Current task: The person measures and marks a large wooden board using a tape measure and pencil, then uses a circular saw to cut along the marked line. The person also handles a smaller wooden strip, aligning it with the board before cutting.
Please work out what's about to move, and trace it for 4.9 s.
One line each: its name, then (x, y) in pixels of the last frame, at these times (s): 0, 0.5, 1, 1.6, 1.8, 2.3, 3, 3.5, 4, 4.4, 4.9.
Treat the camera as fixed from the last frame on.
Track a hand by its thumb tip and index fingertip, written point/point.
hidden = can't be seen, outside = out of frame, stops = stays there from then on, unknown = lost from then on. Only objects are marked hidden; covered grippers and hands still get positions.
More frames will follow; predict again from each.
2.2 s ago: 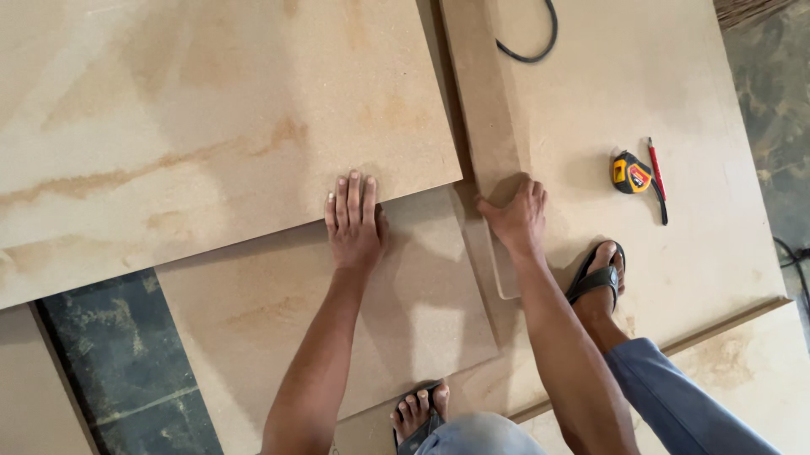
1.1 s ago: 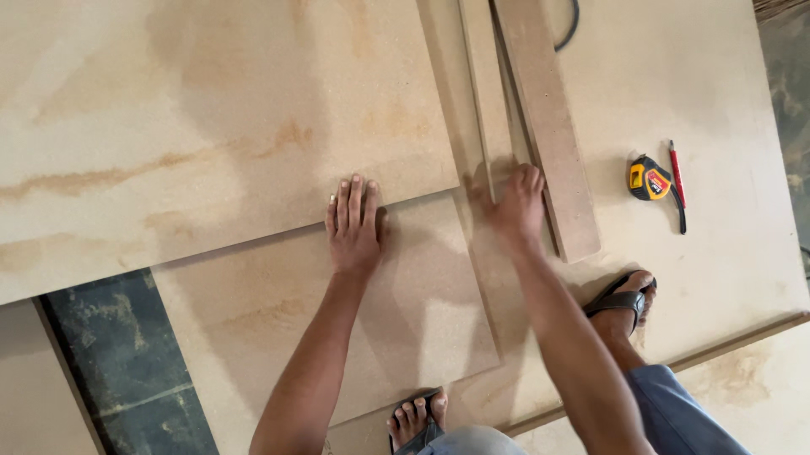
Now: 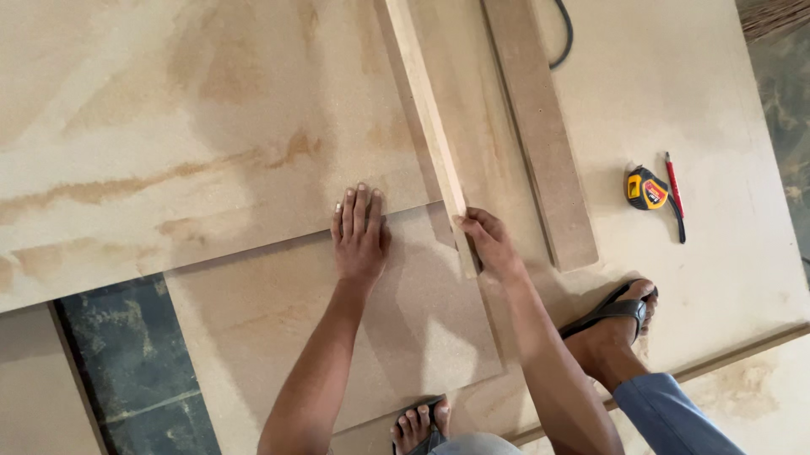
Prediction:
narrow wooden strip: (430, 126) (468, 126) (475, 129) (444, 134) (422, 112) (562, 100) (772, 281) outside outside stops
left hand: (384, 223)/(375, 192) (383, 219)/(376, 190) (382, 220)/(375, 191) (377, 219)/(372, 189) (378, 218)/(373, 187) (388, 213)/(384, 183) (440, 264)/(441, 233) (460, 283)/(463, 261) (498, 256)/(517, 244) (521, 274)/(544, 246) (592, 314)/(598, 268)
right hand: (460, 221)/(455, 218) (481, 219)/(473, 211) (484, 229)/(467, 213) (460, 224)/(449, 219) (453, 221)/(443, 225) (579, 212)/(598, 201) (631, 381)/(640, 393) outside (629, 246)/(598, 232) (531, 264)/(523, 240) (594, 247)/(517, 238)

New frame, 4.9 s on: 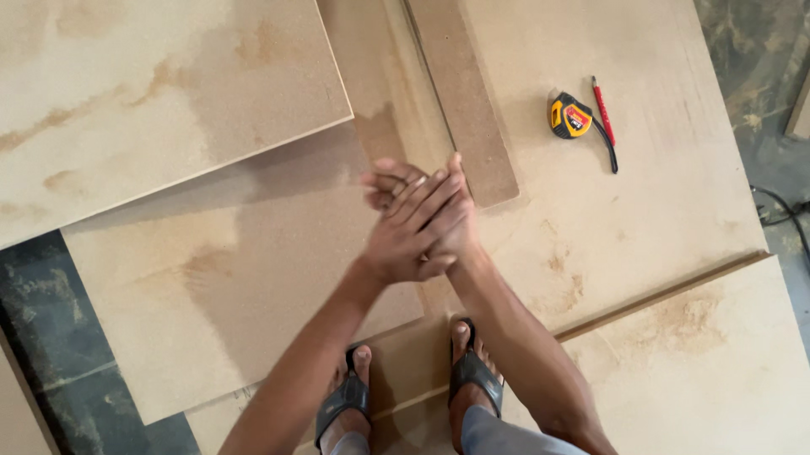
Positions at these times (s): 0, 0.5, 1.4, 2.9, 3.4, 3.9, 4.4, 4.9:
large stained wooden board: (158, 95) (158, 95) (158, 95) (158, 95) (158, 95) (158, 95) (258, 175) (216, 204)
wide wooden plank: (458, 95) (450, 67) (682, 177) (742, 300) stops
left hand: (455, 234)/(462, 183) (393, 244)/(388, 205) (461, 260)/(467, 239) (403, 235)/(417, 223) (398, 259)/(409, 243) (384, 234)/(387, 220) (355, 200)/(350, 157) (355, 204)/(356, 164)
right hand: (465, 163)/(389, 163) (454, 186)/(502, 150) (593, 325)/(644, 299) (449, 265)/(453, 220) (411, 244)/(405, 214) (403, 187)/(396, 151) (421, 180)/(404, 152) (432, 175)/(411, 153)

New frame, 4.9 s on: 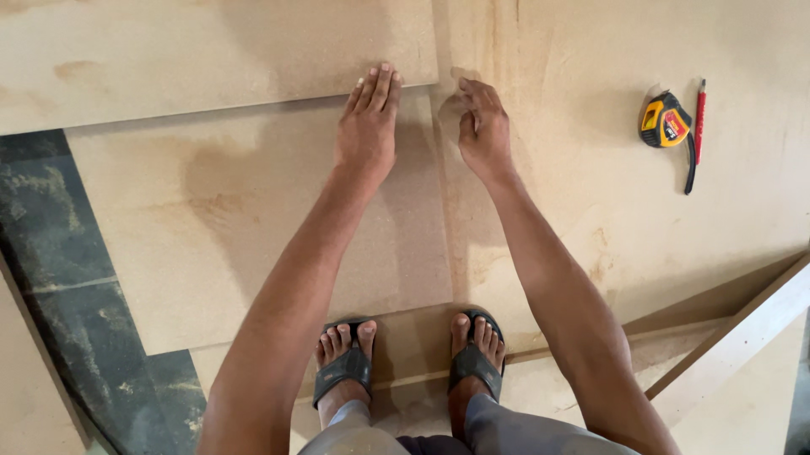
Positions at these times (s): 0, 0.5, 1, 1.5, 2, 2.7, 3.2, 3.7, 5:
large stained wooden board: (209, 56) (236, 51) (230, 29) outside outside (146, 9) (177, 40) (188, 26) (216, 30)
left hand: (377, 120)/(393, 72) (382, 120)/(401, 75) (383, 120)/(403, 71) (397, 114)/(409, 63) (395, 127)/(398, 78) (378, 199)/(382, 151) (356, 237)/(363, 191) (420, 172)/(423, 121) (431, 239)/(449, 194)
right hand: (474, 117)/(461, 81) (455, 134)/(442, 103) (450, 113)/(456, 73) (427, 112)/(443, 62) (412, 132)/(432, 80) (401, 199)/(415, 158) (387, 244)/(397, 205) (447, 164)/(459, 122) (458, 223)/(473, 188)

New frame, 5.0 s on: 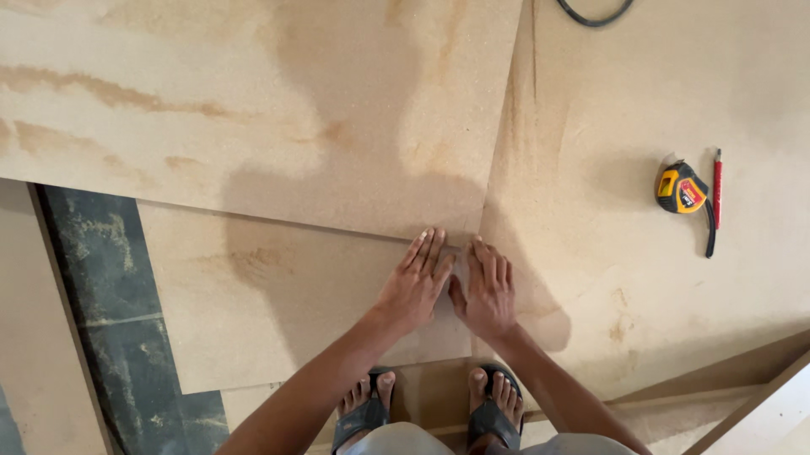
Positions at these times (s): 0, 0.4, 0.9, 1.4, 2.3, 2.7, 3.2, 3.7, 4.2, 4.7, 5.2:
large stained wooden board: (259, 107) (256, 83) (199, 65) (174, 82) (149, 122) (126, 94) stops
left hand: (433, 291)/(450, 251) (473, 227)/(490, 180) (453, 190)/(472, 147) (341, 209)/(327, 170) (337, 211)/(317, 176) (340, 210)/(320, 174) (340, 211)/(319, 174) (347, 208)/(328, 169) (348, 206)/(335, 169) (338, 210)/(323, 177) (343, 213)/(329, 178)
right hand: (458, 277)/(472, 246) (498, 199)/(516, 169) (508, 183)/(524, 153) (497, 193)/(513, 159) (550, 148)/(543, 138) (553, 159)/(553, 147) (487, 201)/(495, 178) (483, 211)/(497, 179) (441, 187)/(477, 127) (459, 206)/(479, 169) (476, 213)/(491, 180)

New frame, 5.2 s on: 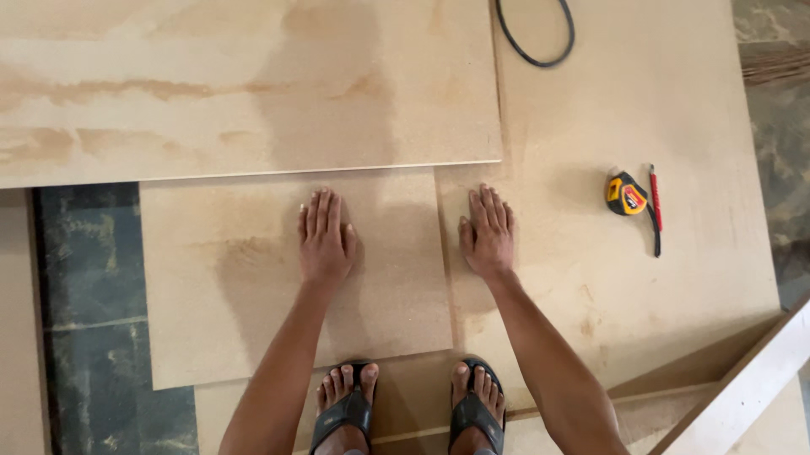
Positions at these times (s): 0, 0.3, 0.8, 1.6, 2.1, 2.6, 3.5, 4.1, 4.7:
left hand: (347, 227)/(333, 196) (347, 226)/(332, 195) (346, 227)/(330, 194) (349, 227)/(328, 195) (348, 229)/(324, 198) (348, 228)/(326, 197) (348, 229)/(327, 199) (348, 232)/(328, 200) (342, 260)/(335, 237)
right hand: (465, 221)/(475, 192) (465, 218)/(475, 189) (464, 218)/(473, 189) (464, 219)/(474, 190) (463, 219)/(472, 190) (462, 219)/(472, 190) (463, 220)/(472, 192) (464, 222)/(474, 195) (583, 205)/(613, 174)

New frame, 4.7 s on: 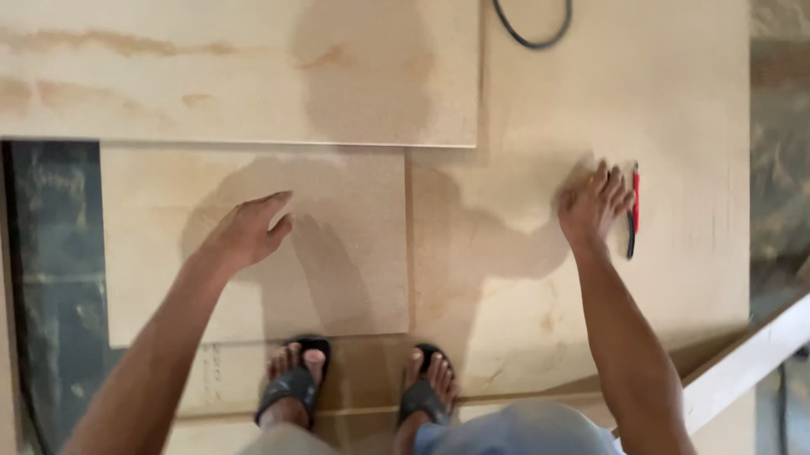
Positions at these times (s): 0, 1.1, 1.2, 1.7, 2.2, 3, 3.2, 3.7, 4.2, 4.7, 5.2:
yellow and black tape measure: (605, 192) (315, 114) (311, 108) (308, 140) (392, 178) (382, 226) (374, 238) (367, 245) (427, 196) (446, 191) (444, 188)
left hand: (292, 213)/(289, 189) (317, 78)/(313, 40) (300, 79)/(279, 23) (332, 148)/(338, 138) (130, 160)/(133, 151) (63, 194)/(77, 196) (47, 196)/(60, 199) (46, 198)/(57, 204) (166, 223)/(146, 206) (314, 238)/(312, 211) (333, 241)/(329, 211)
right hand: (566, 192)/(603, 164) (382, 125)/(381, 89) (380, 120)/(377, 86) (355, 149)/(348, 124) (463, 161)/(459, 156) (492, 187)/(494, 176) (505, 199)/(501, 189) (499, 208)/(497, 199) (447, 200)/(453, 195) (460, 202)/(460, 197) (449, 199)/(448, 194)

